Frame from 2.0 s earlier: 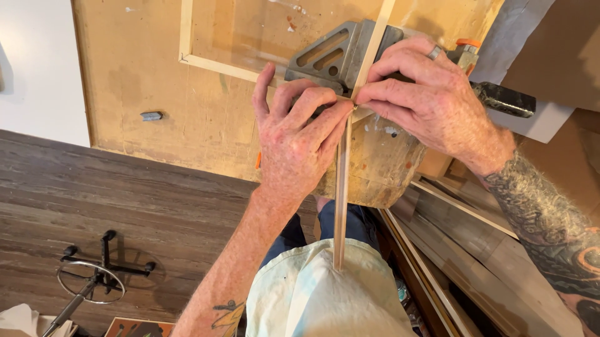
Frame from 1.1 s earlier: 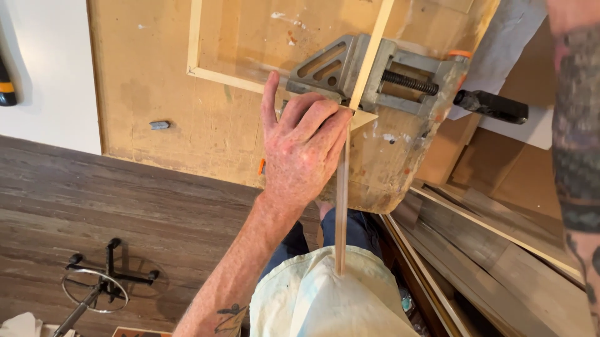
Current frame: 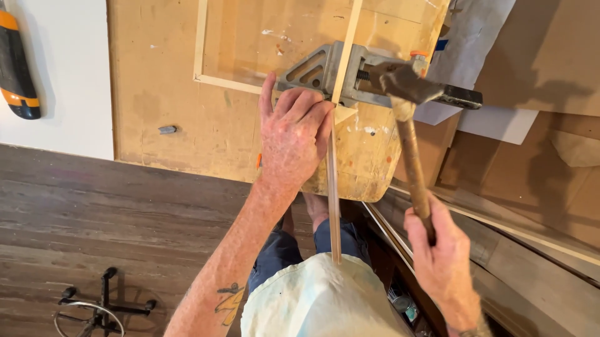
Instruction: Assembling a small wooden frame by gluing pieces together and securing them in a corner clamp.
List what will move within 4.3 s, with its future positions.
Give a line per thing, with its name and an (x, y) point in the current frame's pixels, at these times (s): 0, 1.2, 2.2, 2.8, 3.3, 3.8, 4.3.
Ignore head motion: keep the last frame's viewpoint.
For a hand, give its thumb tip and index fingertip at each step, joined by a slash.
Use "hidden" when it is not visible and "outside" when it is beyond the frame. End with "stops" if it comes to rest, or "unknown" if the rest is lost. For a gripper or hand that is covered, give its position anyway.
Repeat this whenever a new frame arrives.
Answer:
hammer with wooden handle: (411, 145) (378, 165) (383, 172) (382, 170) (407, 163) (422, 168) (393, 165)
left hand: (328, 103)/(328, 113) (330, 105)/(330, 108) (318, 140)/(321, 108) (305, 143)/(319, 106) stops
right hand: (412, 217)/(411, 198) (387, 232)/(393, 199) (396, 246)/(406, 206) (393, 239)/(400, 202) (401, 240)/(413, 205) (406, 248)/(408, 222) (397, 236)/(406, 203)

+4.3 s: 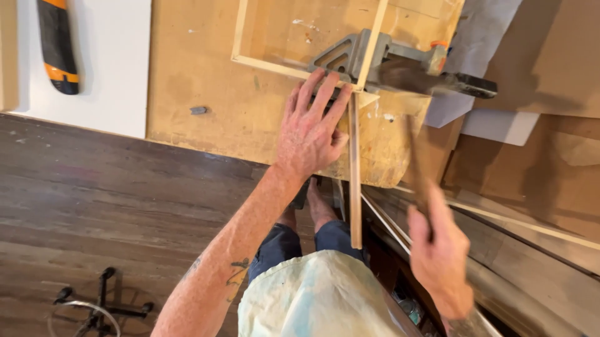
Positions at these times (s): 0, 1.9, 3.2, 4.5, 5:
small rectangular wooden frame: (310, 24) (298, 38) (298, 38) (302, 30) (300, 27)
hammer with wooden handle: (413, 145) outside hidden outside outside
grey metal corner clamp: (368, 62) (350, 86) (347, 86) (362, 68) (362, 68)
left hand: (327, 124)/(345, 84) (315, 185)/(300, 178) (324, 202)/(305, 202) (266, 80)/(300, 61) (269, 83)/(298, 57)
right hand: (417, 212)/(425, 181) outside (477, 72)/(466, 99) outside outside

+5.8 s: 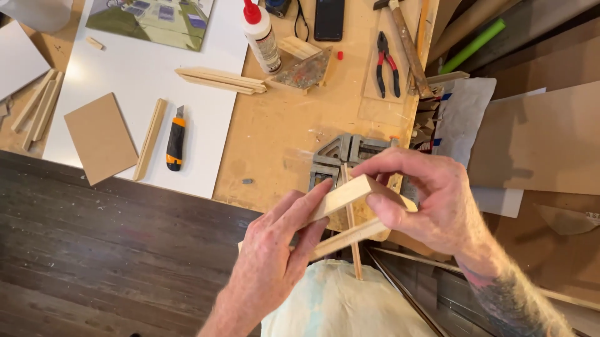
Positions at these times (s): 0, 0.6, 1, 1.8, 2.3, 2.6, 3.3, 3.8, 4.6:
small rectangular wooden frame: (337, 221) (331, 242) (335, 250) (338, 255) (336, 257) (343, 267) (345, 285) (342, 291) (351, 271)
left hand: (323, 219)/(329, 182) (372, 245)/(362, 215) (393, 274)/(384, 225) (386, 262)/(385, 217) (400, 274)/(400, 230) (383, 264)/(384, 223) (372, 257)/(365, 213) (376, 274)/(381, 251) (384, 313)/(374, 284)
right hand: (370, 193)/(355, 174) (386, 232)/(376, 213) (401, 255)/(393, 237) (400, 254)/(392, 228) (408, 277)/(401, 245) (399, 254)/(388, 231) (395, 238)/(376, 208) (391, 260)/(393, 250) (392, 305)/(396, 279)

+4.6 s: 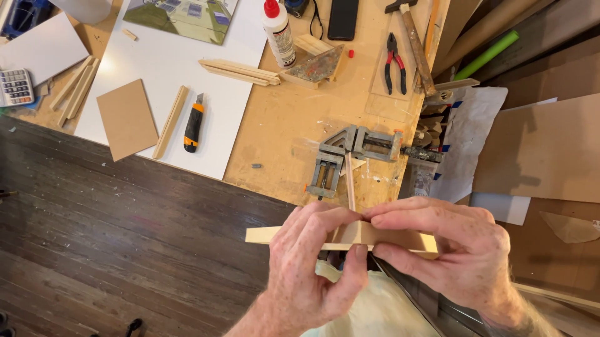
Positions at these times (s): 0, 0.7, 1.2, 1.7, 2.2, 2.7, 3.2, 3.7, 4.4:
small rectangular wooden frame: (343, 237) (347, 290) (320, 275) (186, 165) (172, 140) (135, 162) (145, 156) (108, 170) (105, 174)
white glue bottle with red nozzle: (278, 35) (278, 35) (278, 35) (278, 35) (278, 35) (285, 34) outside (125, 3) (84, 8)
left hand: (361, 243)/(356, 222) (344, 225)/(348, 209) (314, 216)/(323, 196) (221, 185)/(209, 165) (148, 159)/(141, 143) (145, 168)/(157, 158) (159, 151)/(168, 139) (136, 160)/(139, 142) (131, 163)/(131, 144)
right hand: (372, 249)/(377, 224) (372, 225)/(363, 210) (334, 214)/(323, 198) (260, 152)/(260, 148) (282, 131)/(266, 168) (313, 45)/(272, 44) outside outside outside

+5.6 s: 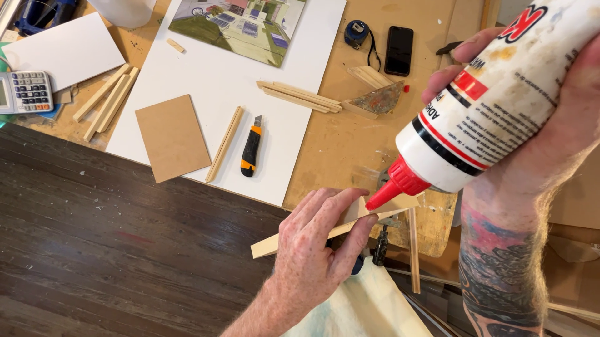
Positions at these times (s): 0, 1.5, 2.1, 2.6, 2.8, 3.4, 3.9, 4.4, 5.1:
small rectangular wooden frame: (336, 225) (303, 224) (320, 237) (325, 210) (336, 190) (324, 186) (309, 199) (306, 202) (312, 201)
white glue bottle with red nozzle: (492, 98) (380, 117) (372, 121) stops
left hand: (371, 216)/(363, 193) (330, 235)/(310, 176) (347, 255)/(339, 188) (344, 234)/(324, 176) (327, 236)/(322, 182) (350, 242)/(319, 196) (365, 243)/(316, 220) (363, 240)/(314, 221) (367, 242)/(315, 220)
right hand: (597, 53)/(504, 44) (350, 136)/(345, 132) (368, 179)/(326, 187) (367, 241)/(373, 206) (353, 256)/(362, 207) (392, 278)/(382, 230) (372, 287)/(373, 222) (404, 290)/(404, 233) (418, 296)/(388, 235)

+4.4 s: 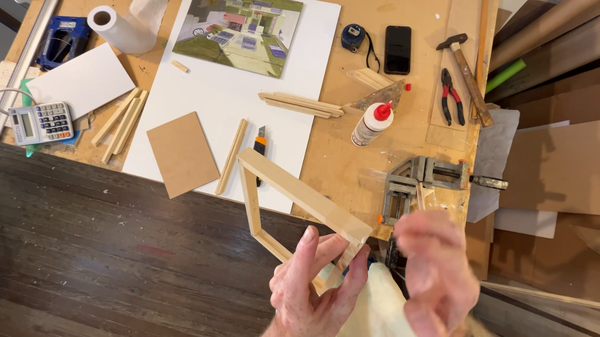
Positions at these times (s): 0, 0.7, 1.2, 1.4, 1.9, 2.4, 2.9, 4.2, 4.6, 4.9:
small rectangular wooden frame: (302, 215) (308, 214) (310, 216) (308, 217) (306, 217) (319, 215) (341, 214) (368, 245) (371, 251) (373, 252)
left hand: (363, 249)/(308, 235) (367, 251)/(309, 234) (368, 249)/(311, 232) (369, 248)/(312, 232) (366, 253)/(313, 238) (369, 262)/(321, 244) (345, 249)/(323, 207) (356, 246)/(343, 199) (358, 248)/(351, 203) (358, 248)/(350, 202)
right hand: (405, 298)/(402, 240) (416, 306)/(386, 243) (413, 309)/(379, 240) (410, 307)/(375, 237) (374, 286)/(413, 220) (372, 263)/(423, 169) (421, 267)/(432, 210) outside/(374, 217) outside/(374, 219) outside/(379, 222)

